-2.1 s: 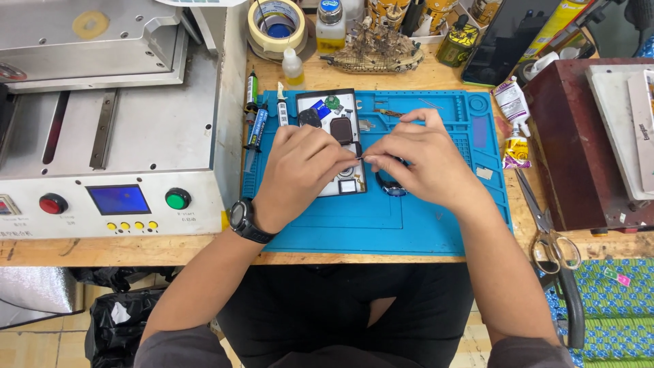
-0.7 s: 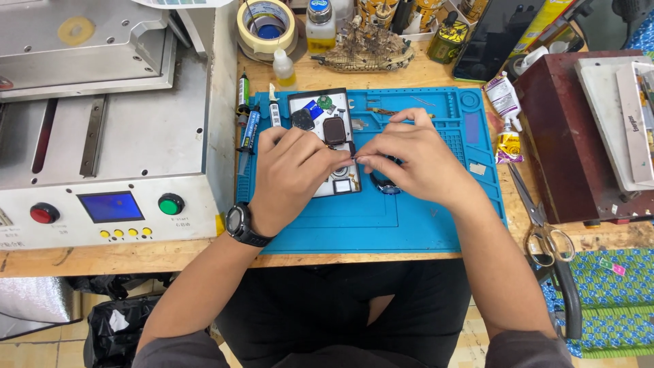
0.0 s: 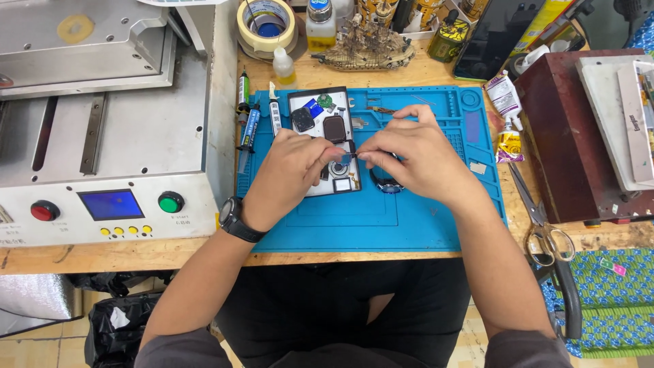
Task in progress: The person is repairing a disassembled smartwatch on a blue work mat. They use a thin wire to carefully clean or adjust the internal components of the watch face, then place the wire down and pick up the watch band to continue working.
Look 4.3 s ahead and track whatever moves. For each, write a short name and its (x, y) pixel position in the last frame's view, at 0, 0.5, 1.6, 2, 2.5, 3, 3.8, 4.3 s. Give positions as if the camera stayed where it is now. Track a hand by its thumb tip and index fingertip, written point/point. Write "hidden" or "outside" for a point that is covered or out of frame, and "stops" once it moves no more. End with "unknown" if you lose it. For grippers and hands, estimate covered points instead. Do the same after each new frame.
thin metal wire: (352, 154) (354, 156) (365, 131) (375, 122) (370, 129) (349, 151) (350, 157) (356, 156)
left hand: (341, 152)/(333, 162) (344, 156)/(343, 153) (335, 145)/(337, 141) (332, 149)/(336, 148) (336, 153)/(337, 143) (344, 153)/(338, 148) (345, 149)/(340, 146) (347, 157)/(334, 130)
right hand: (363, 153)/(368, 162) (364, 154)/(368, 163) (377, 127)/(376, 130) (389, 116)/(384, 119) (383, 124)/(378, 131) (355, 151)/(351, 155) (355, 158)/(351, 163) (364, 153)/(359, 158)

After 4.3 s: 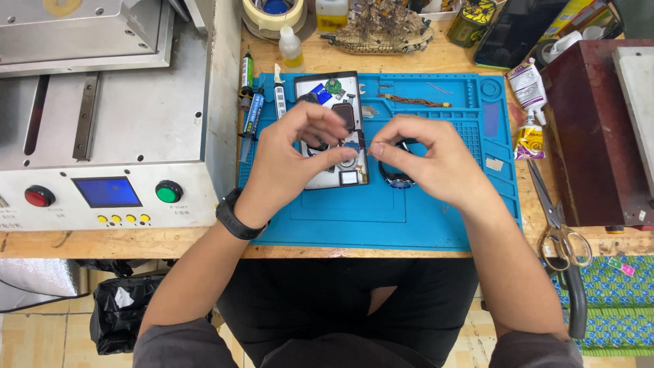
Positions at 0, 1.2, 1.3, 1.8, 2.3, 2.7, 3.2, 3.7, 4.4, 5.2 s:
thin metal wire: (366, 150) (367, 149) (367, 150) (368, 149) (360, 148) (378, 147) (371, 155) (366, 144) (377, 159) (376, 158)
left hand: (357, 152)/(343, 121) (358, 153)/(368, 143) (359, 152)/(369, 143) (354, 147)/(361, 139) (341, 133)/(344, 155) (348, 136)/(361, 113) (355, 150)/(357, 145) (347, 137)/(349, 130) (361, 165)/(371, 158) (369, 173)/(363, 117)
right hand: (375, 148)/(369, 153) (374, 145)/(368, 156) (375, 148)/(369, 153) (379, 146)/(373, 153) (374, 145)/(373, 150) (398, 148)/(395, 159) (387, 156)/(384, 163) (377, 140)/(379, 147) (392, 155)/(389, 162) (388, 156)/(387, 162)

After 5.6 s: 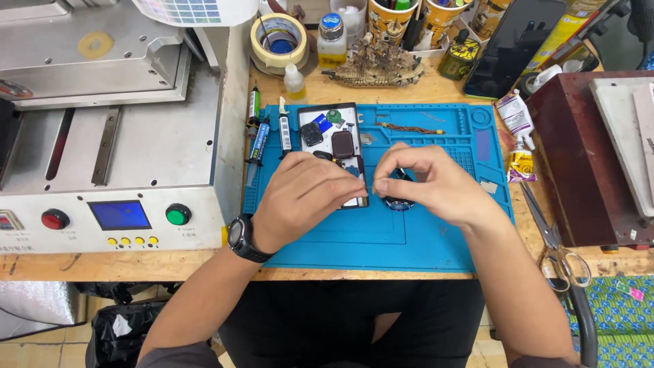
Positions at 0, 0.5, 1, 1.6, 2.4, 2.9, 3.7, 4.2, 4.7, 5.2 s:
thin metal wire: (370, 190) (363, 178) (372, 188) (363, 185) (374, 183) (365, 177) (372, 191) (373, 195) stops
left hand: (358, 191)/(365, 185) (342, 163)/(347, 186) (359, 193)/(366, 187) (352, 176)/(349, 195) (356, 189)/(362, 179) (341, 167)/(344, 178) (354, 188)/(362, 195) (360, 196)/(362, 203) stops

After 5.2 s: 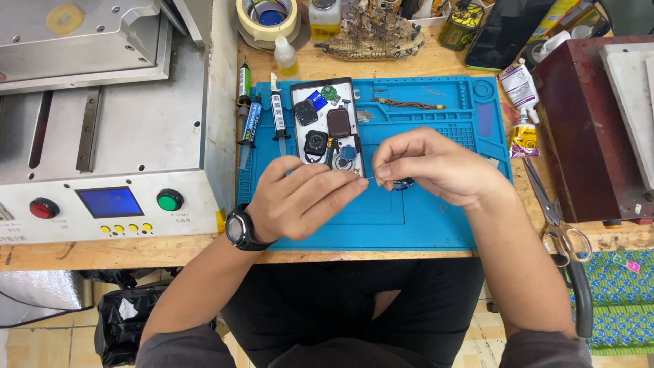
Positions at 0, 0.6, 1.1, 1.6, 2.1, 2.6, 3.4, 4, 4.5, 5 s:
thin metal wire: (371, 178) (363, 155) (359, 160) (369, 169) (358, 160) (372, 161) (361, 156) (370, 159) stops
left hand: (353, 179)/(360, 183) (348, 155)/(346, 152) (342, 151)/(343, 154) (350, 175)/(360, 170) (341, 153)/(345, 169) (349, 171)/(360, 157) (345, 146)/(345, 171) (338, 158)/(358, 151) (354, 161)/(348, 162) (353, 166)/(344, 122)
right hand: (382, 172)/(376, 182) (378, 153)/(378, 160) (371, 155)/(375, 166) (378, 164)/(381, 176) (368, 155)/(374, 165) (382, 157)/(382, 169) (370, 152)/(373, 164) (381, 156)/(379, 165) (379, 156)/(377, 157) (383, 147)/(383, 157)

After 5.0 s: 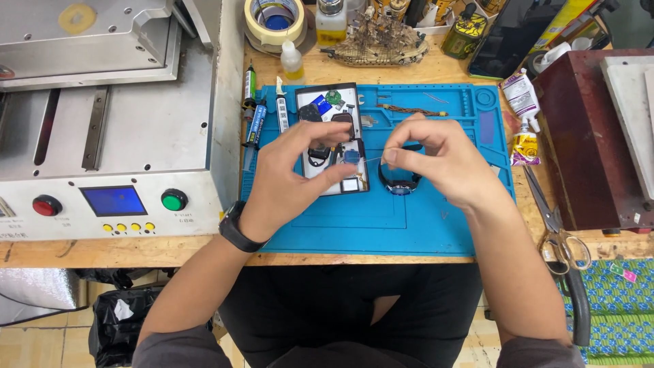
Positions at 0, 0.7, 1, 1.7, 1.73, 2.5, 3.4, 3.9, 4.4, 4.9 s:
left hand: (358, 171)/(350, 127) (358, 167)/(355, 170) (348, 149)/(353, 166) (350, 172)/(362, 168) (351, 173)/(362, 169) (345, 144)/(348, 158) (350, 173)/(359, 168) (351, 152)/(348, 156) (332, 133)/(345, 131) (349, 166)/(358, 163)
right hand: (387, 152)/(387, 162) (380, 159)/(381, 162) (376, 154)/(379, 164) (382, 160)/(379, 170) (382, 161)/(380, 170) (380, 151)/(381, 157) (381, 161)/(381, 174) (379, 153)/(377, 156) (385, 149)/(385, 157) (383, 156)/(381, 167)

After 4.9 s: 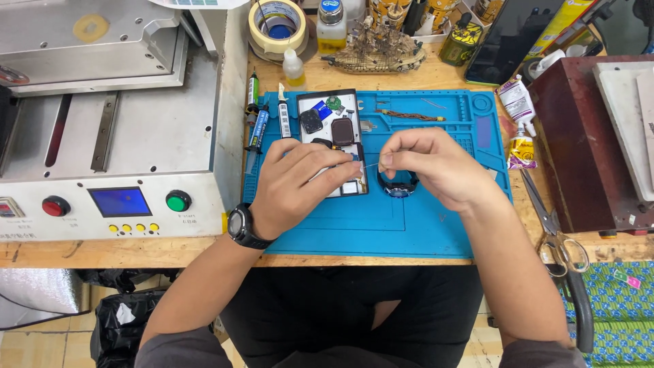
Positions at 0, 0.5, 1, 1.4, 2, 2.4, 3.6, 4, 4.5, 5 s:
left hand: (348, 170)/(357, 167) (344, 155)/(345, 168) (350, 164)/(360, 153) (344, 170)/(354, 166) (346, 159)/(348, 173) (337, 149)/(349, 133) (348, 165)/(357, 153) (351, 163)/(352, 159) (338, 141)/(346, 164) (344, 161)/(357, 155)

